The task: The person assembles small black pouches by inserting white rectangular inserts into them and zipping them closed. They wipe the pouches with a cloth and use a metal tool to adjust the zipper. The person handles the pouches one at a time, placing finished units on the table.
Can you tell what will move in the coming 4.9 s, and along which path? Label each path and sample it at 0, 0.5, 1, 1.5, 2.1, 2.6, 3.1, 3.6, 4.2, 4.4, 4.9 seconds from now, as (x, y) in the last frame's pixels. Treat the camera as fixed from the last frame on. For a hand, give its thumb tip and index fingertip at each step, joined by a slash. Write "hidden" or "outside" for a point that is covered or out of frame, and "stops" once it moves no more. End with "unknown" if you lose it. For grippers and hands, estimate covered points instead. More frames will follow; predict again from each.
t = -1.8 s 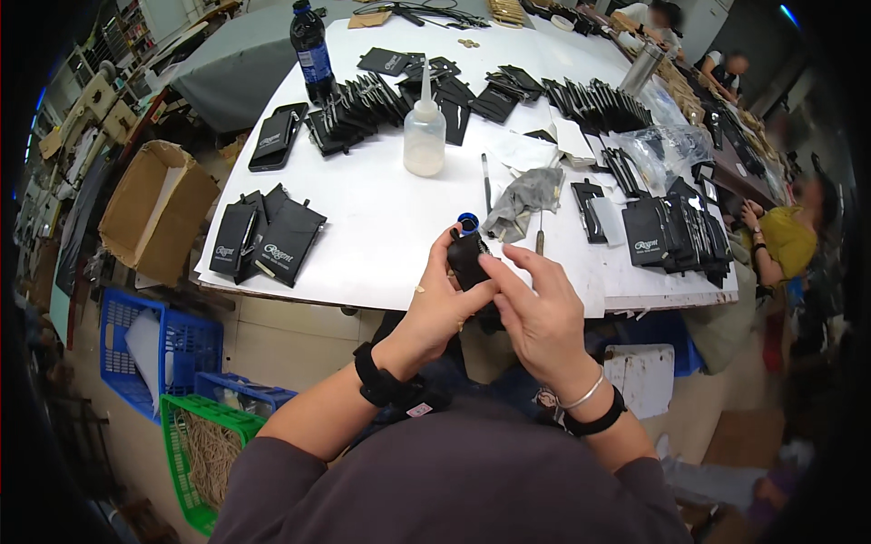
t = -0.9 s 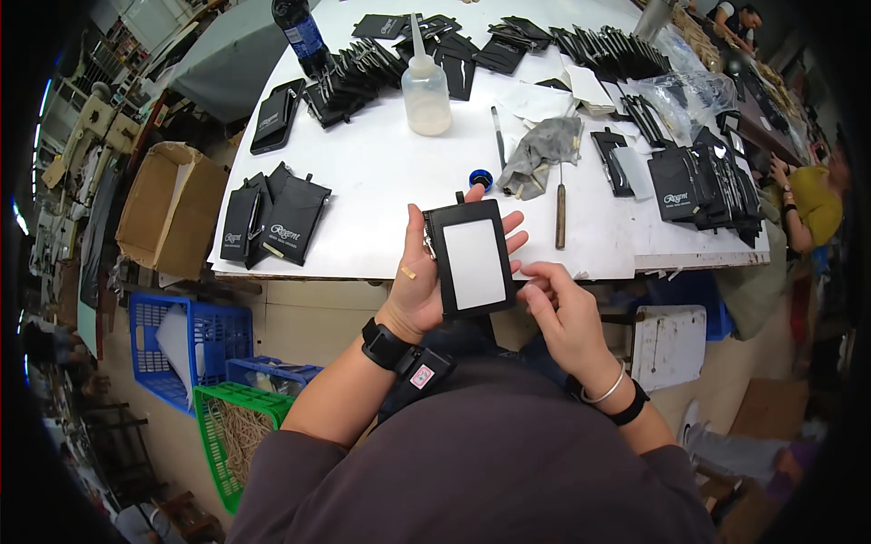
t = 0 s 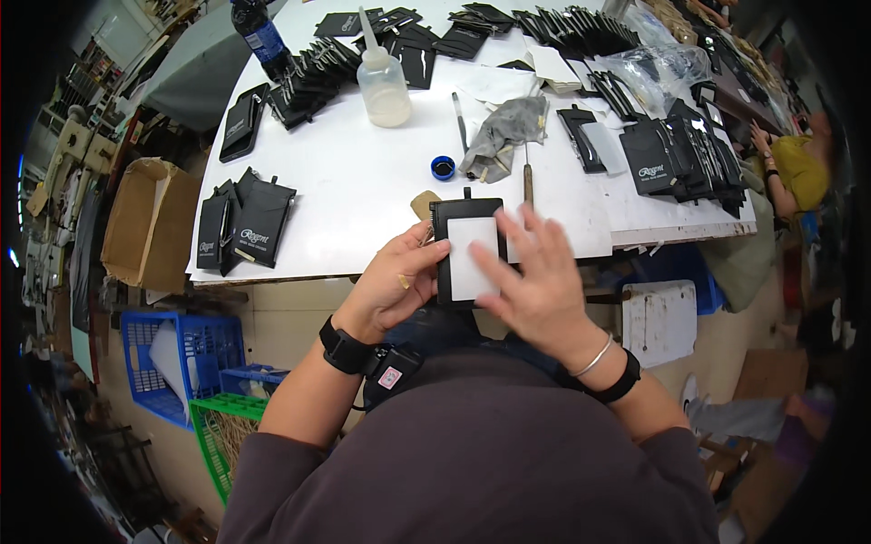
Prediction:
black zip pouch with card window: (470, 252) (474, 254) (472, 258) (468, 251) (476, 246) (466, 252) (462, 256) (370, 225) (367, 203) (367, 204) (373, 205)
left hand: (447, 244)/(461, 222) (451, 246)/(465, 224) (441, 234)/(460, 228) (435, 236)/(457, 232) (447, 261)/(449, 274) (435, 249)/(425, 279) (428, 243)/(431, 268) (333, 215)/(372, 198) (331, 202)/(362, 186) (331, 203)/(361, 189) (363, 221)/(368, 197)
right hand: (491, 301)/(489, 263) (526, 318)/(538, 312) (507, 295)/(516, 293) (490, 293)/(497, 308) (498, 293)/(502, 306) (489, 300)/(497, 316) (484, 309)/(494, 321) (565, 298)/(568, 299) (598, 288)/(604, 287) (599, 287)/(604, 287) (591, 280)/(593, 278)

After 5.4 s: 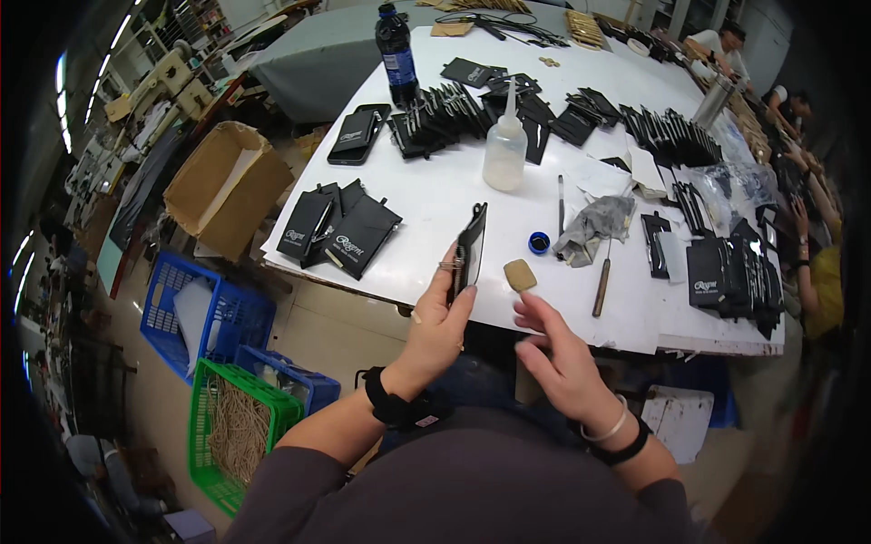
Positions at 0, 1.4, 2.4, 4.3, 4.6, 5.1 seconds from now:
black zip pouch with card window: (468, 254) (424, 260) (403, 255) (305, 224) stops
black zip pouch with logo: (705, 275) (705, 275) (705, 275) (705, 275) (722, 295) (567, 404)
small pile of black logo pouches: (338, 227) (342, 229) (389, 188) stops
left hand: (471, 290)/(464, 250) (292, 223)/(295, 224) (321, 200)/(316, 185) outside (575, 434)/(611, 412) (557, 381)/(567, 362)
right hand: (518, 351)/(527, 302) (441, 264)/(427, 262) (413, 245)/(405, 246) (704, 298)/(704, 302) (731, 308)/(732, 308) (583, 377)/(578, 371)

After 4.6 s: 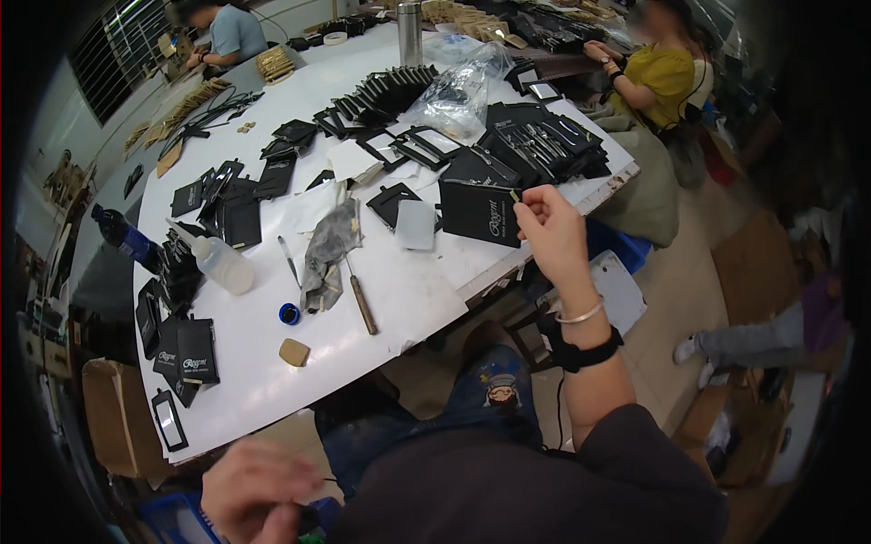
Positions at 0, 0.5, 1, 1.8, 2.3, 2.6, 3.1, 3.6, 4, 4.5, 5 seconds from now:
black zip pouch with logo: (480, 214) (393, 432) (386, 430) (295, 422) (396, 417) (430, 402) (462, 382) hidden hidden hidden hidden
left hand: (299, 505)/(309, 479) (392, 407)/(393, 383) (387, 401)/(391, 381) (322, 389)/(337, 387) (364, 381)/(377, 389) (390, 366)/(402, 364) (416, 384)/(424, 378) (405, 365)/(405, 360) (406, 323)/(403, 319) (396, 322)/(394, 319) (407, 357)/(408, 350)
right hand: (517, 206)/(522, 204) (410, 388)/(406, 384) (403, 383)/(402, 380) (523, 369)/(536, 355) (586, 346)/(581, 346) (593, 394)/(588, 397) (533, 406)/(534, 409) (518, 391)/(525, 388) (522, 398)/(526, 398) (519, 411)/(522, 411) (511, 424)/(512, 423)

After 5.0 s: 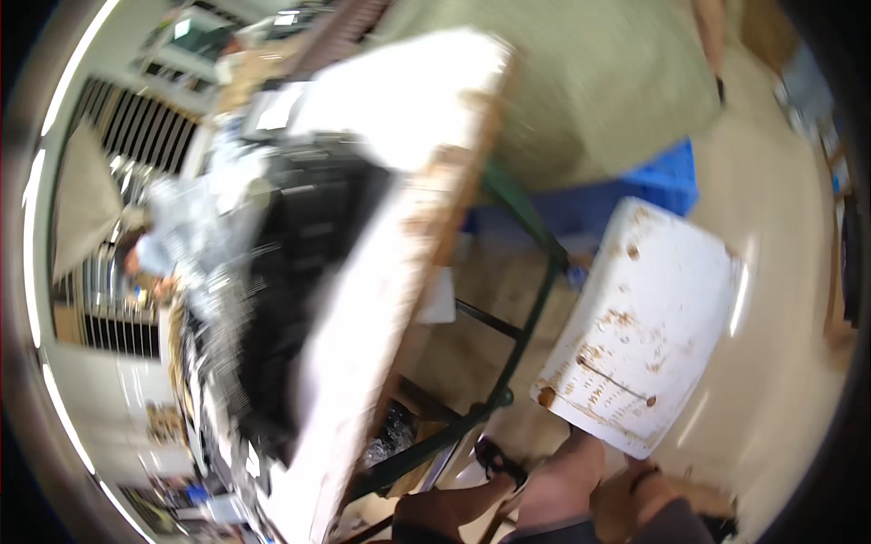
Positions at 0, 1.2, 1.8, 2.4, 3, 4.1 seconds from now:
black zip pouch with logo: hidden hidden hidden outside (198, 537) (182, 431)
left hand: (386, 535)/(391, 522) outside outside outside (209, 526)/(209, 522) (198, 429)/(189, 427)
right hand: (623, 449)/(625, 446) (286, 414)/(278, 387) outside outside outside outside

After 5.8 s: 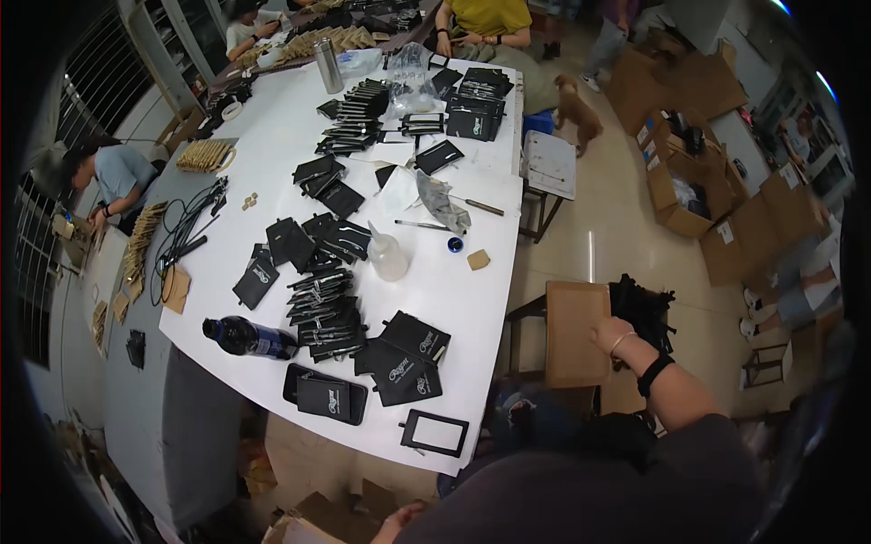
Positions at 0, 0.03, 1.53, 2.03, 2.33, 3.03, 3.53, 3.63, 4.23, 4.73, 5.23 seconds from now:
black zip pouch with logo: (467, 122) (467, 122) (514, 183) (521, 222) (509, 226) (494, 213) (503, 200) (503, 200) (506, 197) (509, 193) (543, 194)
left hand: (401, 509)/(405, 495) (415, 510)/(422, 497) (529, 254)/(519, 243) (532, 239)/(515, 217) (504, 237)/(500, 233) (509, 233)/(499, 209) (514, 212)/(507, 201) (516, 212)/(509, 201) (519, 199)/(511, 196) (519, 202)/(508, 198) (544, 190)/(530, 181)
right hand: (597, 345)/(602, 347) (598, 338)/(602, 341) (533, 177)/(529, 168) (545, 214)/(539, 207) (539, 217)/(533, 212) (524, 219)/(515, 212) (532, 211)/(522, 206) (532, 210)/(521, 205) (533, 208)/(523, 204) (541, 202)/(532, 199) (557, 168)/(554, 168)

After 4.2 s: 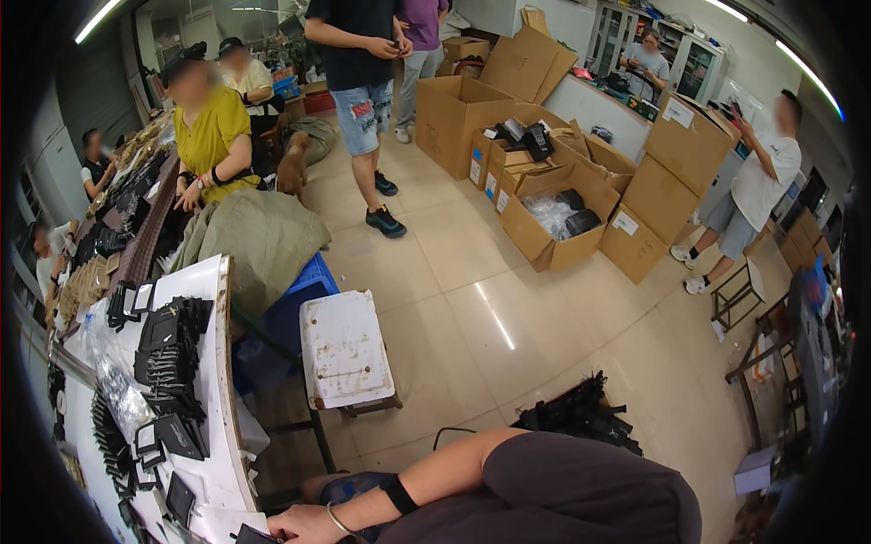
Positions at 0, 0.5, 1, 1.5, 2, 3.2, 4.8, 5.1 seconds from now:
black zip pouch with logo: (256, 537) (254, 535) (279, 539) (314, 533) outside outside outside outside
left hand: outside outside outside/(255, 530) (317, 536)/(301, 520) outside/(294, 538) outside outside outside
right hand: outside/(278, 539) outside/(279, 539) (272, 498)/(269, 495) (288, 501)/(282, 500) outside/(302, 539) outside outside outside

